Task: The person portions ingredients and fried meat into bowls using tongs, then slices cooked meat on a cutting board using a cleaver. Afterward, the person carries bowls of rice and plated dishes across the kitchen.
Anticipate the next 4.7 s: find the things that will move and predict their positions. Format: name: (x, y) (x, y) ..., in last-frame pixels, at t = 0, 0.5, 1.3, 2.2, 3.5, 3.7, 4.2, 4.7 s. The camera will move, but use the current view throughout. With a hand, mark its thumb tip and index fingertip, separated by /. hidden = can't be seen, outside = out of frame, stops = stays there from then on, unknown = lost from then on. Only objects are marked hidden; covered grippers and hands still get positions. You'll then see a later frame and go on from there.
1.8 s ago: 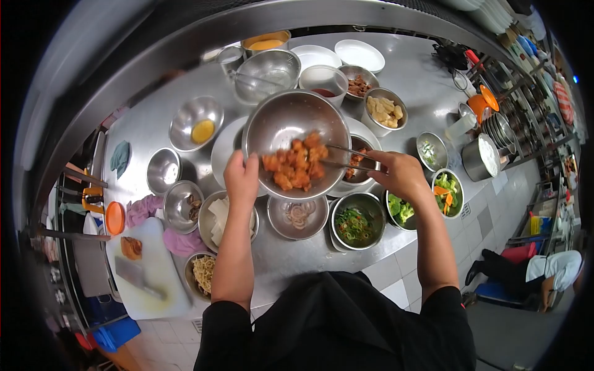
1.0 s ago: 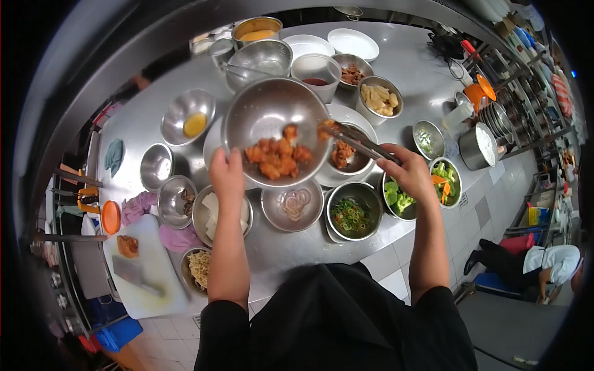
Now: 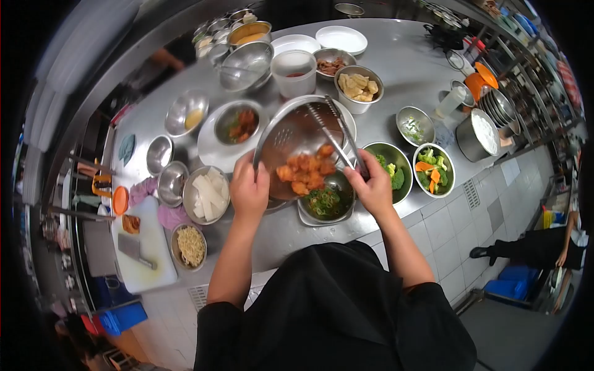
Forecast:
large steel colander bowl: (304, 150) (315, 167) (301, 153) (178, 179) (193, 99) stops
metal tongs: (336, 134) (360, 181) (377, 210) (369, 211) (192, 97) stops
batch of fried meat pieces: (306, 171) (317, 190) (329, 204) stops
small empty steel bowl: (159, 154) (159, 154) (159, 154) hidden (156, 164) (150, 167) (138, 171) (130, 151)
left hand: (262, 163)/(258, 159) (280, 190)/(274, 192) (264, 186)/(258, 187) (163, 227)/(165, 222) (147, 163)/(142, 162) (141, 170)/(138, 171) (135, 176)/(135, 178) (128, 163)/(125, 158)
right hand: (347, 170)/(358, 151) (376, 204)/(382, 187) (400, 231)/(400, 211) (389, 235)/(390, 214) (218, 151)/(219, 142) (208, 167)/(208, 160) (159, 168)/(165, 160) (200, 201)/(198, 191)

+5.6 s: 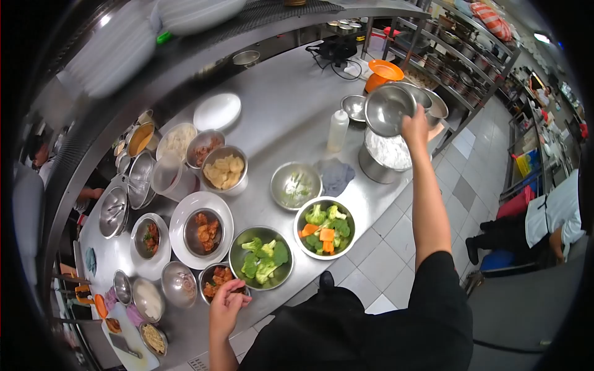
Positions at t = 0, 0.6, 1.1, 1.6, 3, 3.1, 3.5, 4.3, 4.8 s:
small empty steel bowl: (390, 109) (414, 105) (405, 118) stops
steel cleaver: (122, 344) (122, 344) (122, 344) (122, 344) (122, 344) (122, 344) (122, 344) (135, 355) (125, 354)
block of cooked meat: (113, 326) (113, 326) (113, 326) (113, 326) (113, 326) (113, 326) (113, 326) (117, 336) (119, 339)
left hand: (236, 292)/(236, 279) (268, 349)/(277, 348) outside outside outside outside outside (108, 348)/(103, 342) (111, 342)/(111, 339)
right hand: (407, 114)/(414, 102) (376, 111)/(380, 102) (181, 337)/(178, 326) (46, 106)/(56, 77) (262, 165)/(257, 157) (250, 175)/(247, 171) outside (135, 366)/(131, 363) (128, 365)/(123, 359)

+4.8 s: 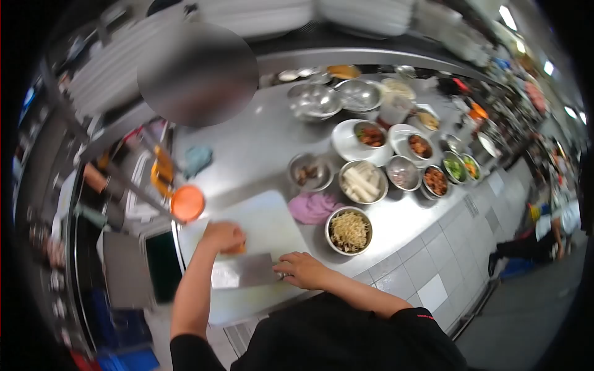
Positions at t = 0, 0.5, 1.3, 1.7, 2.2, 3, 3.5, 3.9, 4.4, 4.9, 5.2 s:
white square dish: hidden hidden hidden (476, 85) (289, 192) (285, 144) (241, 168) (256, 168) stops
steel cleaver: (245, 271) (297, 263) stops
left hand: (245, 237)/(236, 237) (193, 225)/(194, 231) (313, 218)/(311, 227) (377, 184)/(374, 181) (271, 196)/(270, 192) (273, 156)/(271, 154) (231, 167)/(222, 175) (382, 151)/(369, 151) (462, 152)/(458, 151) (466, 149)/(462, 150) (470, 138)/(465, 141)
right hand: (289, 276)/(279, 266) (474, 61)/(476, 52) (483, 37)/(483, 43) (488, 85)/(487, 79) (377, 180)/(370, 168) (422, 237)/(418, 237) (424, 282)/(423, 287) (476, 236)/(472, 237) (491, 132)/(485, 129) (428, 87)/(426, 90) (422, 88)/(420, 91)

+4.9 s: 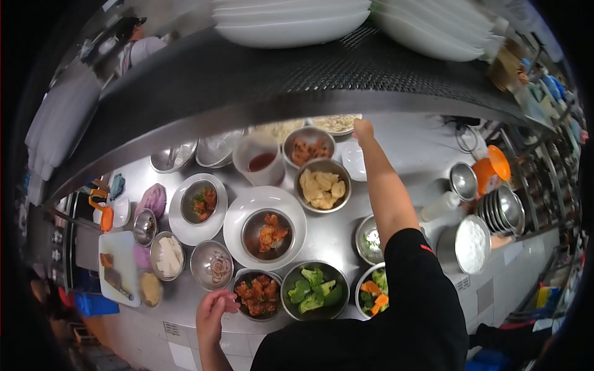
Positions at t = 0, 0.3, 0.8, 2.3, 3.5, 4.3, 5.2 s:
white plate of fried rice: (335, 122) (324, 131) (296, 152) (256, 302) (506, 342) (559, 295) hidden
white plate of fried rice: (278, 129) hidden hidden (398, 217) outside (541, 326) hidden
left hand: (223, 295)/(228, 289) (234, 286)/(239, 280) (223, 187)/(245, 181) (214, 329)/(223, 314) (514, 339)/(512, 335) (562, 291)/(560, 290) unknown
right hand: (352, 115)/(354, 120) (354, 114)/(355, 119) (338, 101)/(333, 99) (439, 236)/(434, 228) outside unknown

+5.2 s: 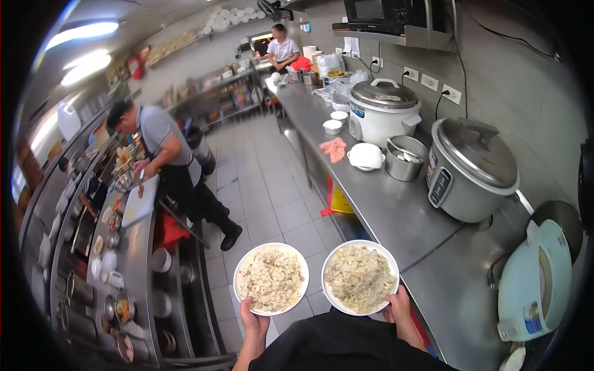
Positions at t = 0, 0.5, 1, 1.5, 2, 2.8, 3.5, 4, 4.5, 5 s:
white plate of fried rice: (271, 279) (261, 157) (285, 101) (305, 91) (317, 92) hidden hidden hidden hidden hidden
white plate of fried rice: (360, 277) (318, 184) (309, 136) (318, 118) (331, 109) hidden hidden hidden hidden hidden
left hand: (251, 297)/(256, 283) (248, 166)/(252, 165) (277, 104)/(280, 105) (296, 93)/(297, 97) (307, 142)/(301, 144) (359, 236)/(367, 242) outside unknown
right hand: (390, 293)/(390, 281) (325, 168)/(327, 166) (310, 120)/(314, 119) (317, 106)/(322, 109) (312, 153)/(316, 158) (299, 313)/(295, 311) outside unknown

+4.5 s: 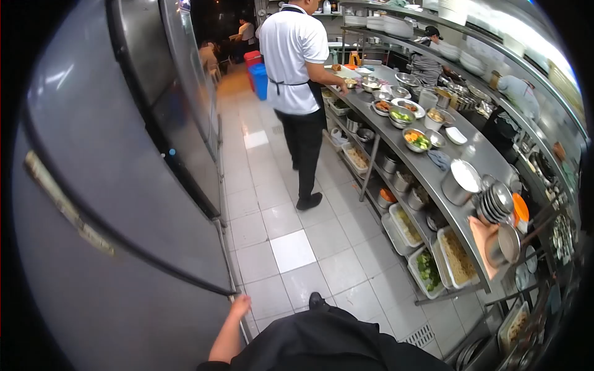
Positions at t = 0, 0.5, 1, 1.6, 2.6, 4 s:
left hand: (249, 298)/(250, 298) (243, 248)/(243, 253) (256, 145)/(256, 148) (244, 132)/(242, 135) (298, 65)/(299, 67) (362, 54)/(365, 56)
right hand: (363, 335)/(364, 340) (319, 169)/(320, 172) (335, 202)/(334, 206) (301, 139)/(301, 143) (325, 56)/(328, 56) (351, 56)/(355, 58)

